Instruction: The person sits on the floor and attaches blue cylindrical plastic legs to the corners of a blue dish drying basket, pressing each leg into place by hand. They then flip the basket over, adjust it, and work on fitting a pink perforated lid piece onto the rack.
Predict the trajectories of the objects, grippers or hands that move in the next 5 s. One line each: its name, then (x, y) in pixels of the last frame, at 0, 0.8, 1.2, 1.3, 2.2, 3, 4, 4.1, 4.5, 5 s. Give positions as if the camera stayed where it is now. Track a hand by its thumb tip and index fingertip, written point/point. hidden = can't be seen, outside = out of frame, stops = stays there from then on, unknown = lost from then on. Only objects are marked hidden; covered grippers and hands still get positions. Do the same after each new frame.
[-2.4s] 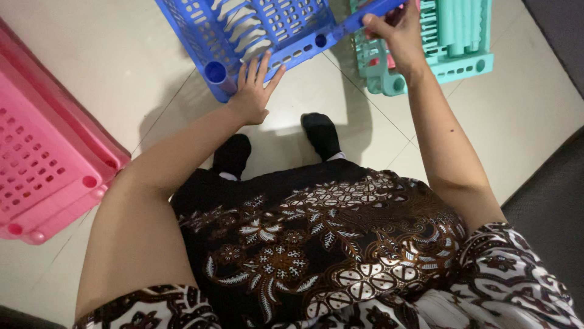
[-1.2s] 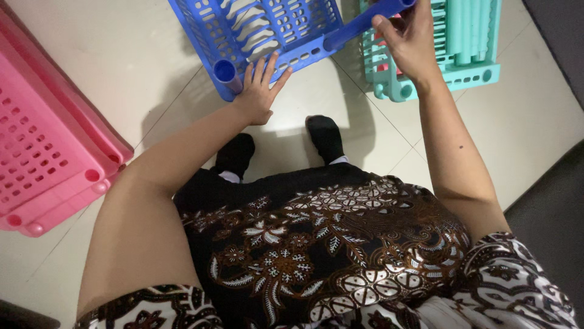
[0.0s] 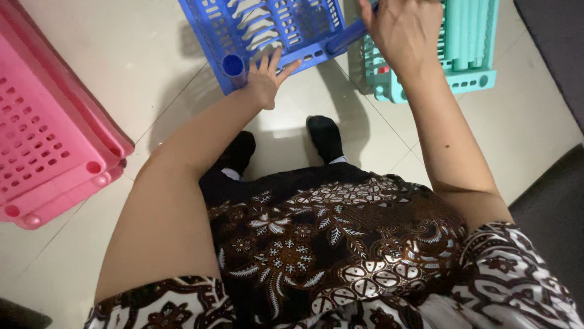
blue dish drying basket: (265, 23) (268, 17) (269, 20) (268, 17) (259, 8) outside (265, 9) (263, 9) (260, 9) (260, 4)
right hand: (364, 7)/outside (353, 23)/outside (346, 11)/(363, 19) outside/(364, 18) (341, 14)/(358, 7) (354, 28)/(364, 19) outside/(363, 11) outside/(365, 10) (348, 5)/(366, 9) (354, 28)/(366, 13)

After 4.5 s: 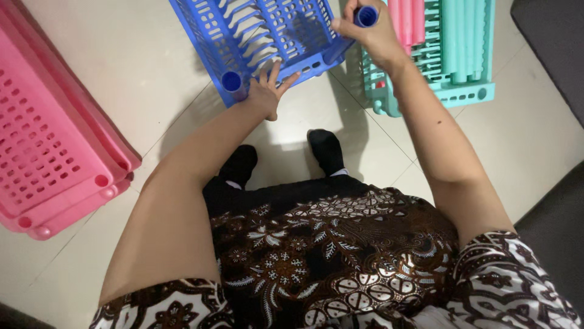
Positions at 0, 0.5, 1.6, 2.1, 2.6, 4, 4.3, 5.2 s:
blue dish drying basket: (255, 33) (255, 28) (259, 25) (258, 24) (258, 19) (261, 17) (262, 16) (265, 12)
blue cylindrical plastic leg: (348, 37) (349, 41) (353, 43) (353, 44) (354, 42) (357, 43) stops
right hand: (333, 25)/(351, 27) (340, 45)/(350, 31) (346, 8)/(361, 24) (342, 18)/(356, 29) (338, 33)/(352, 33) (336, 37)/(351, 43) (343, 26)/(353, 38) (350, 53)/(364, 45)

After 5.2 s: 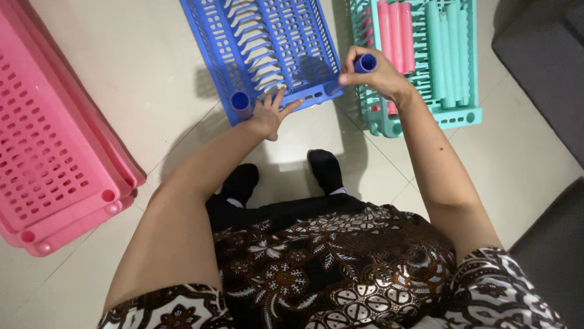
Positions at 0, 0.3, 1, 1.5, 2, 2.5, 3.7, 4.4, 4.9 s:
right hand: (340, 82)/(352, 75) (340, 49)/(351, 61) (337, 52)/(349, 65) (340, 59)/(354, 62) (338, 76)/(352, 63) (341, 52)/(357, 63) (340, 53)/(355, 62) (336, 73)/(350, 71) (340, 83)/(349, 71)

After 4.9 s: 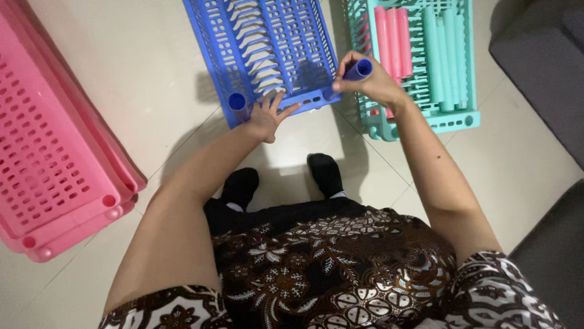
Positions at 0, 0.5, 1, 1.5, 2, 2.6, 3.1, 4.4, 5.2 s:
blue dish drying basket: (260, 47) (262, 48) (261, 50) (264, 50) (261, 46) (261, 51) (264, 50) (251, 21) (242, 26)
blue cylindrical plastic leg: (347, 80) (346, 79) (346, 78) (347, 79) (345, 79) (344, 77) (349, 76) (341, 67) (341, 55)
left hand: (269, 138)/(299, 104) (270, 138)/(299, 102) (269, 137)/(300, 103) (271, 140)/(299, 103) (268, 138)/(297, 103) (270, 139)/(298, 103) (269, 136)/(300, 102) (255, 109)/(288, 82) (267, 106)/(292, 80)
right hand: (335, 90)/(344, 78) (333, 62)/(346, 68) (327, 70)/(335, 78) (317, 95)/(327, 91) (318, 94)/(325, 85) (333, 55)/(346, 68) (338, 75)/(352, 66) (326, 57)/(339, 56) (330, 41)/(344, 38)

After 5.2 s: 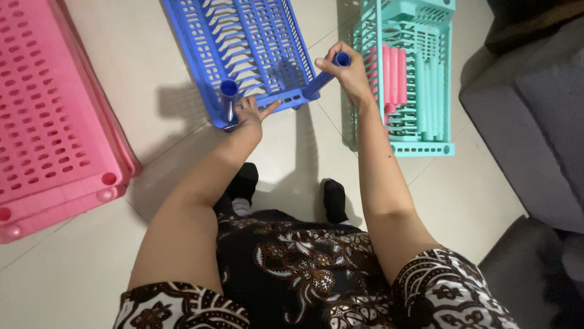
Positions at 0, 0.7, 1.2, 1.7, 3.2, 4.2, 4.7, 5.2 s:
blue dish drying basket: (239, 48) (241, 65) (243, 66) (238, 71) (237, 78) (239, 73) (235, 77) (236, 82)
blue cylindrical plastic leg: (326, 77) (320, 79) (320, 82) (316, 82) (313, 83) stops
left hand: (252, 121)/(278, 101) (250, 132)/(273, 106) (250, 129)/(273, 106) (247, 136)/(269, 112) (241, 137)/(268, 116) (243, 134)/(268, 113) stops
right hand: (318, 63)/(329, 63) (311, 73)/(320, 70) (311, 67)/(322, 70) (317, 48)/(321, 64) (308, 55)/(312, 72) (305, 73)/(318, 75) (299, 65)/(310, 68) (308, 55)/(307, 73)

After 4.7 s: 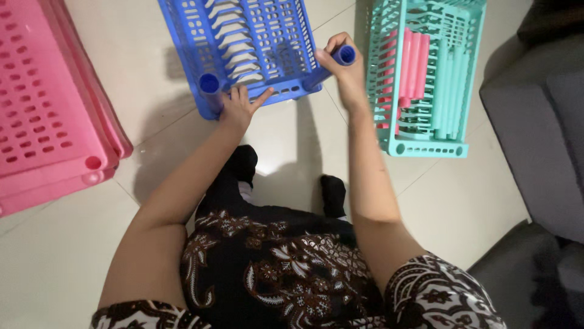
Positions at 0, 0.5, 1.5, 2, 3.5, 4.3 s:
blue dish drying basket: (240, 40) (240, 46) (232, 34) (232, 39) (226, 48) (224, 48)
blue cylindrical plastic leg: (327, 70) (326, 69) (327, 70) (325, 70) (317, 77) (316, 84)
left hand: (242, 108)/(271, 89) (240, 107)/(269, 88) (244, 101)/(271, 89) (242, 108)/(268, 92) (261, 119)/(261, 92) (257, 122)/(260, 94)
right hand: (317, 47)/(330, 52) (330, 33)/(325, 55) (314, 53)/(328, 49) (326, 29)/(327, 51) (314, 39)/(322, 59) (298, 72)/(312, 74)

